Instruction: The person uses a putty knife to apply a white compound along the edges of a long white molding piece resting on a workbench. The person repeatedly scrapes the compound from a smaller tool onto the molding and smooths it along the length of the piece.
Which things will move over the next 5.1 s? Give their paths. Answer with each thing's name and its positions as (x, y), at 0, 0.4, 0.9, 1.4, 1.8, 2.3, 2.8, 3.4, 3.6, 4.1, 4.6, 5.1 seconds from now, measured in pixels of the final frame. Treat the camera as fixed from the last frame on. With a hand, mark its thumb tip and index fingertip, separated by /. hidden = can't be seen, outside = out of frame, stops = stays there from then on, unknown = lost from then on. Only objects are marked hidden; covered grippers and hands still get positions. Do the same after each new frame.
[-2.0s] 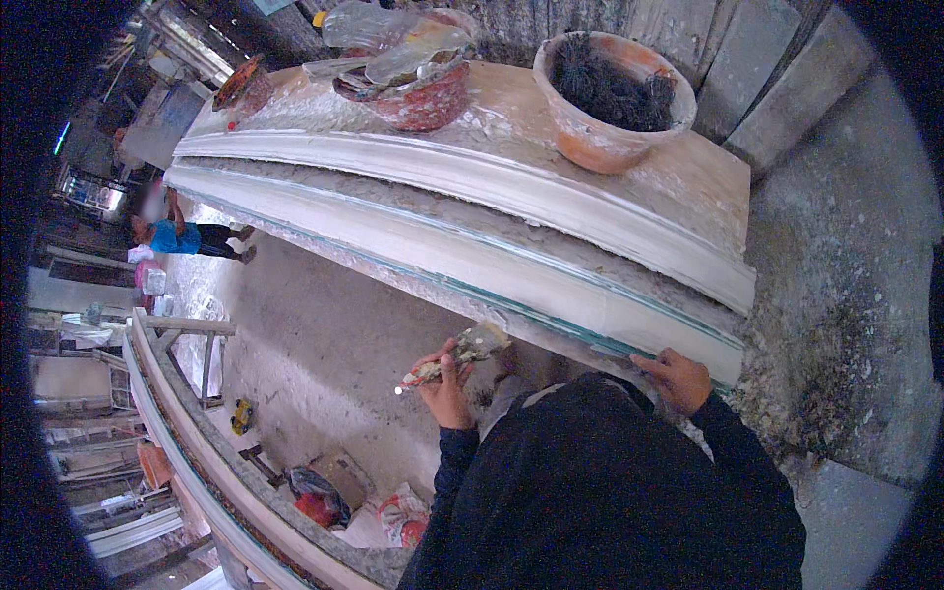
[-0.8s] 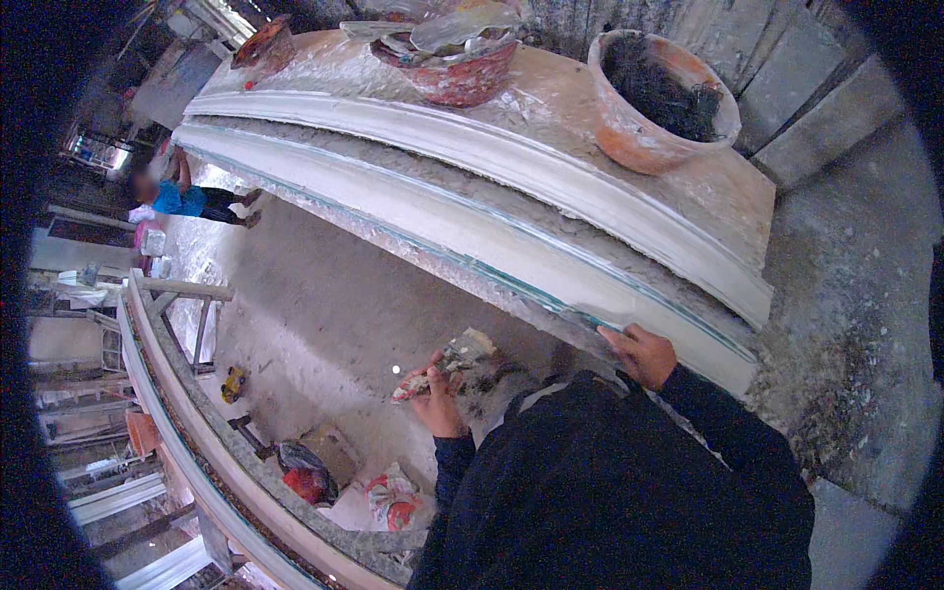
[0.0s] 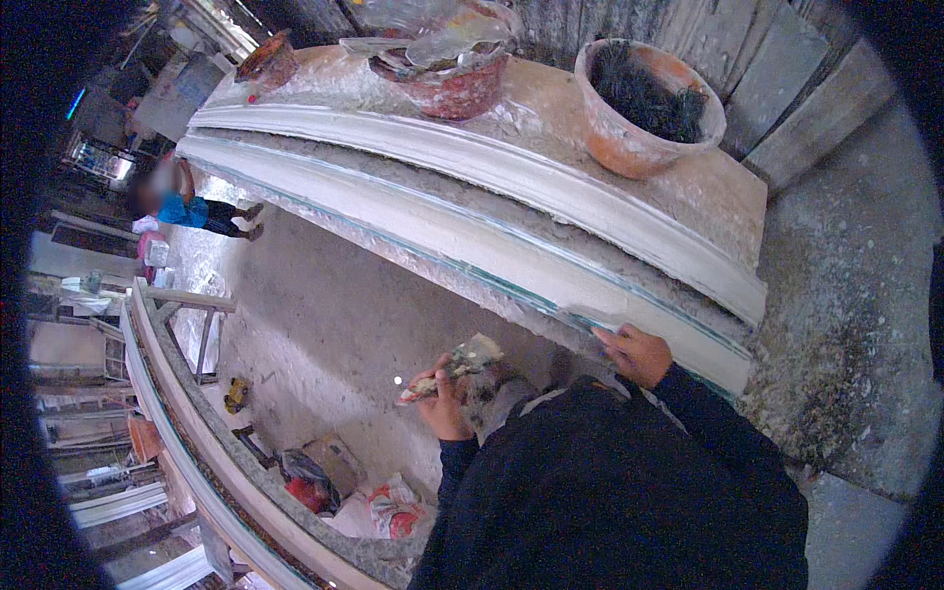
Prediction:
plaster-crusted paintbrush: (457, 367) (455, 365) (471, 358) (479, 362) (464, 375) (564, 330) (451, 285) (424, 269) (477, 272) (400, 304) (424, 351) (406, 380)
metal putty knife: (593, 324) (593, 325) (591, 312) (576, 311) (588, 321) (654, 301) (658, 316) (680, 320) (670, 331) (670, 346) (633, 350) (632, 350)
left hand: (439, 370)/(431, 369) (437, 369)/(433, 369) (458, 361)/(449, 359) (466, 363)/(459, 362) (451, 378)/(444, 376) (565, 330)/(556, 323) (457, 282)/(450, 282) (433, 259)/(419, 258) (490, 267)/(477, 268) (417, 297)/(410, 297) (421, 351)/(404, 351) (402, 380)/(386, 383)
right hand: (615, 350)/(599, 327) (607, 343)/(593, 320) (609, 346)/(596, 323) (586, 338)/(573, 314) (606, 341)/(590, 320) (656, 329)/(659, 300) (664, 347)/(669, 317) (679, 340)/(686, 312) (675, 349)/(678, 321) (667, 356)/(665, 329) (648, 371)/(635, 358) (650, 363)/(635, 348)

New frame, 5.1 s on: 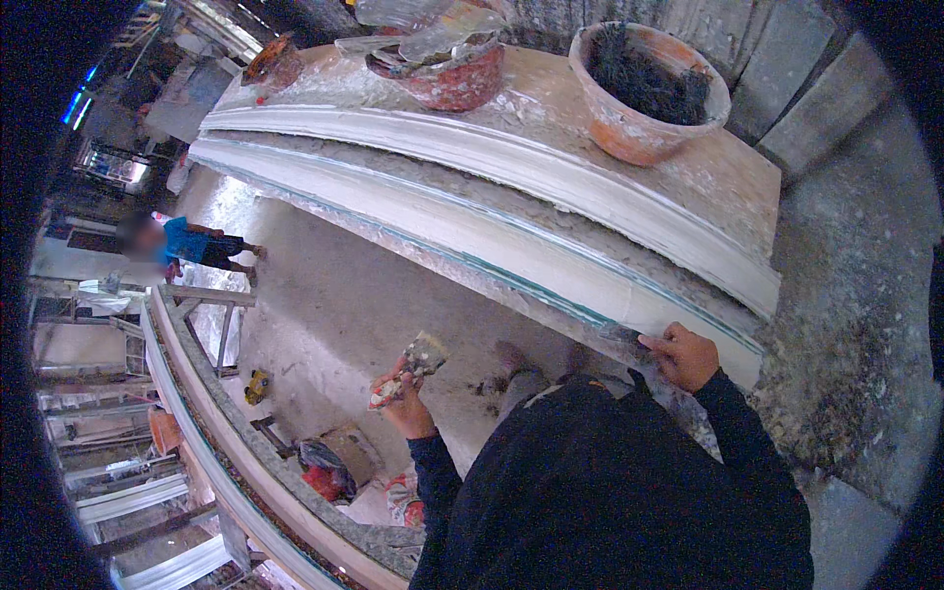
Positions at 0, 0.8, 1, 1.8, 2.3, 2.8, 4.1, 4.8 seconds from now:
plaster-crusted paintbrush: (410, 370) (475, 362) (463, 360) (420, 349) (438, 319) (535, 297) (530, 273) (313, 218)
metal putty knife: (637, 341) (593, 318) (573, 308) (502, 276) (480, 217) (671, 296) (657, 319) (594, 323)
left hand: (406, 370)/(391, 373) (472, 366)/(457, 362) (459, 365)/(444, 363) (414, 354)/(400, 351) (433, 323)/(423, 318) (528, 300)/(523, 290) (525, 262)/(509, 253) (312, 207)/(304, 213)
right hand: (656, 355)/(640, 338) (620, 335)/(605, 322) (599, 325)/(585, 314) (528, 291)/(515, 279) (500, 232)/(495, 220) (673, 319)/(676, 301) (666, 341)/(665, 320) (606, 345)/(605, 329)

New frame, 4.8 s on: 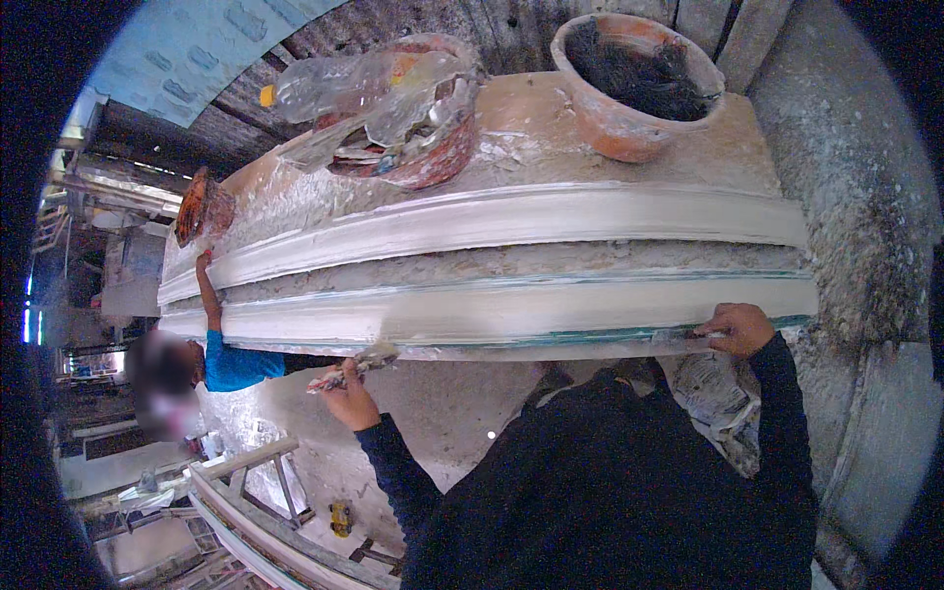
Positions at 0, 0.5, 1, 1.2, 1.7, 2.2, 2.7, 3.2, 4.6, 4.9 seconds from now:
metal putty knife: (687, 333) (620, 342) (571, 338) (556, 340) (555, 337) (542, 338) (562, 335) (573, 338) (544, 337) (468, 342)
left hand: (349, 358)/(342, 367) (331, 362)/(323, 368) (339, 367)/(328, 371) stops
right hand: (707, 348)/(698, 333) (645, 357)/(634, 342) (598, 348)/(584, 337) (586, 348)/(571, 337) (587, 348)/(572, 336) (575, 347)/(561, 336) (591, 348)/(578, 335) (591, 350)/(578, 338) (562, 350)/(552, 338) (491, 352)/(488, 339)

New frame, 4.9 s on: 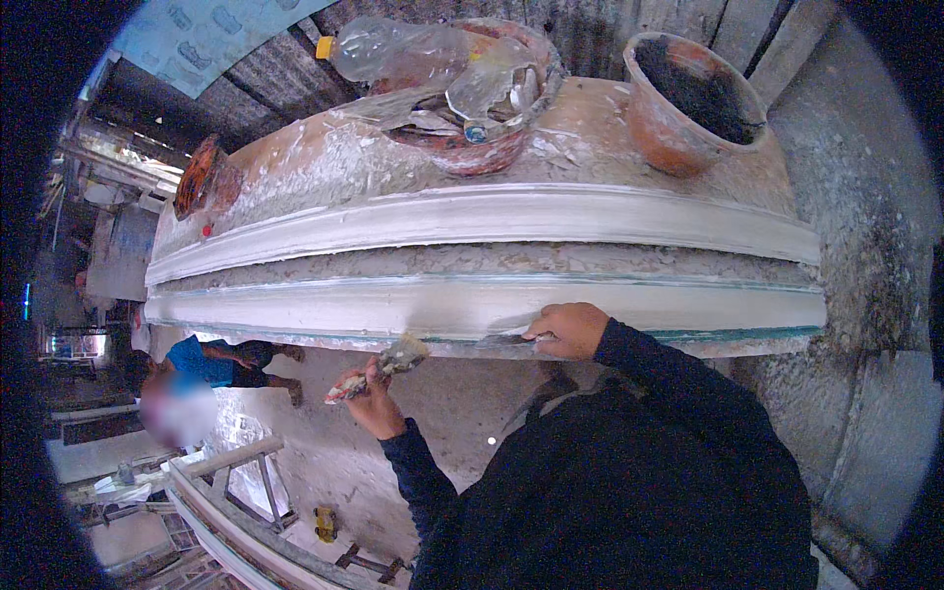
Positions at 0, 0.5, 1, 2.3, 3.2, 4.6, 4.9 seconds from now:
metal putty knife: (516, 341) (566, 338) (516, 338) (655, 338) (610, 339) (507, 338) (509, 335)
left hand: (371, 365)/(357, 368) (373, 365)/(358, 370) (372, 365)/(358, 369) (372, 370)/(358, 374) (376, 375)/(363, 380) stops
right hand: (543, 351)/(536, 338) (586, 350)/(579, 336) (537, 351)/(531, 338) (677, 350)/(665, 335) (637, 352)/(622, 339) (539, 345)/(524, 333) (539, 346)/(526, 333)

